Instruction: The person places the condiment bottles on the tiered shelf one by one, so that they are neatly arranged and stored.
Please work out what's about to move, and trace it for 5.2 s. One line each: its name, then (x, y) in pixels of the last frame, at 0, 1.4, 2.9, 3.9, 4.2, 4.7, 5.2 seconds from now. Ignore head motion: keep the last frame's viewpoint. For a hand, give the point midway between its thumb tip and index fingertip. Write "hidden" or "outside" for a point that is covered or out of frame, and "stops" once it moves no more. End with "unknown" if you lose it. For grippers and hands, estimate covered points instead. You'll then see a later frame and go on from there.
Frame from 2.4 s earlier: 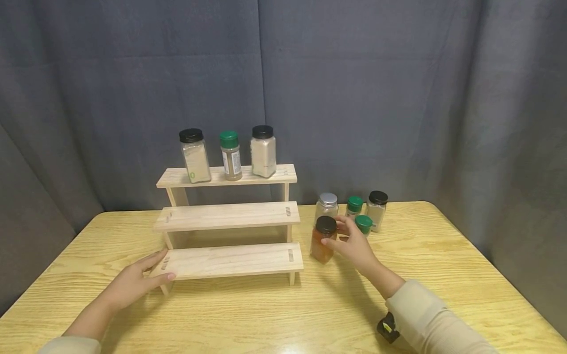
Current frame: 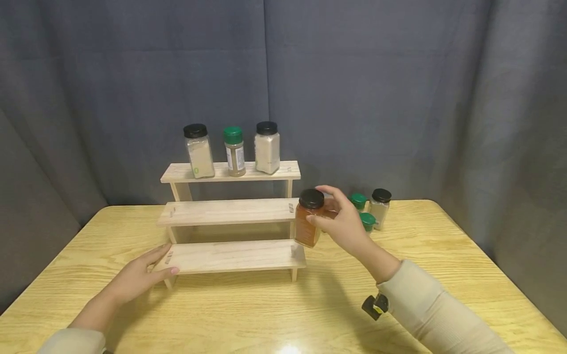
black-lidded jar of red spice: (308, 217) (232, 198) (197, 193) stops
right hand: (312, 201) (236, 180) (204, 177) (254, 178) (278, 180) (320, 188) (359, 197)

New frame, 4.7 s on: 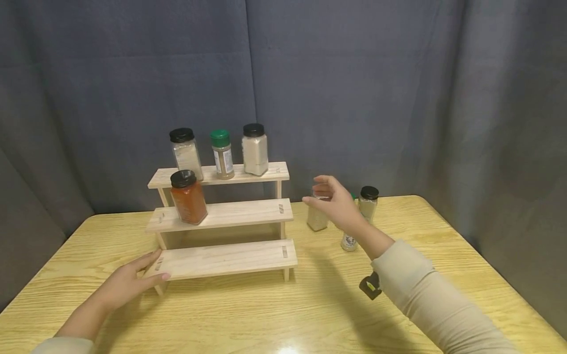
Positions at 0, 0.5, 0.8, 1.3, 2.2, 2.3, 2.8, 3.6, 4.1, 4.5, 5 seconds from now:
green-capped shaker with blue and white label: (350, 238) (350, 238) (350, 238) (350, 238) (349, 230) (349, 230) (348, 229) (322, 215) (304, 208) (287, 202) (263, 197)
right hand: (308, 187) (347, 195) (358, 202) (355, 214) (349, 217) (348, 217) (345, 215) (320, 203) (302, 195) (285, 188) (262, 184)

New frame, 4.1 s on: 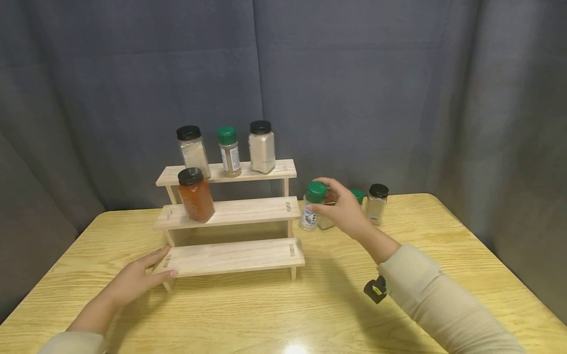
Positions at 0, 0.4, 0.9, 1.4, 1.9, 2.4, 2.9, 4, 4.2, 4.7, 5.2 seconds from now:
green-capped shaker with blue and white label: (312, 206) (295, 200) (271, 195) (251, 195) (238, 192) (233, 192) stops
right hand: (309, 193) (292, 186) (268, 181) (250, 180) (237, 177) (231, 177) (232, 178) (297, 187) (316, 187) (354, 186) (379, 188)

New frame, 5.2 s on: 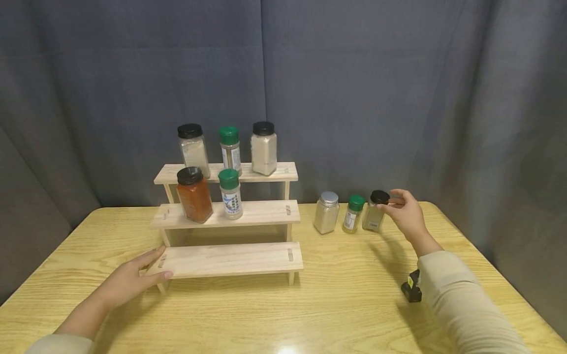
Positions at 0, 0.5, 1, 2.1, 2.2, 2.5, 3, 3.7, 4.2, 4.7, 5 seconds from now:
black-lidded jar of grey-brown spice: (376, 210) (375, 211) (375, 210) (392, 203) (393, 202) (389, 198) (361, 199) (317, 197) (293, 196) (278, 195) (271, 194)
right hand: (380, 195) (378, 199) (374, 198) (390, 189) (391, 186) (387, 183) (363, 185) (319, 183) (294, 181) (279, 181) (273, 179)

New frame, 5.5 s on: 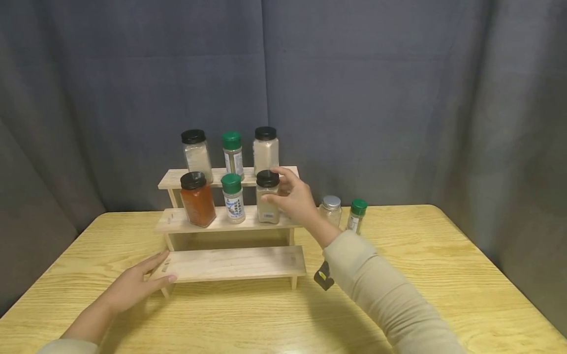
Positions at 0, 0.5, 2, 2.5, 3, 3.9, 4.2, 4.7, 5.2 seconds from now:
green-capped shaker of yellowish spice: (355, 216) (355, 216) (355, 216) (355, 216) (352, 216) (351, 217) (356, 216) (346, 220) (320, 227)
right hand: (269, 183) (271, 183) (359, 196) (362, 203) (356, 205) (357, 204) (360, 204) (352, 207) (329, 212)

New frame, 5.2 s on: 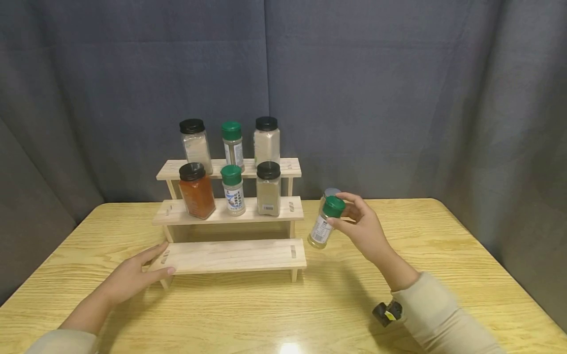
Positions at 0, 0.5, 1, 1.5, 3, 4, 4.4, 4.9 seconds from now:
green-capped shaker of yellowish spice: (326, 222) (296, 230) (264, 234) (237, 236) (214, 241) stops
right hand: (330, 205) (300, 212) (268, 217) (240, 219) (216, 225) (250, 213) (285, 210) (322, 202)

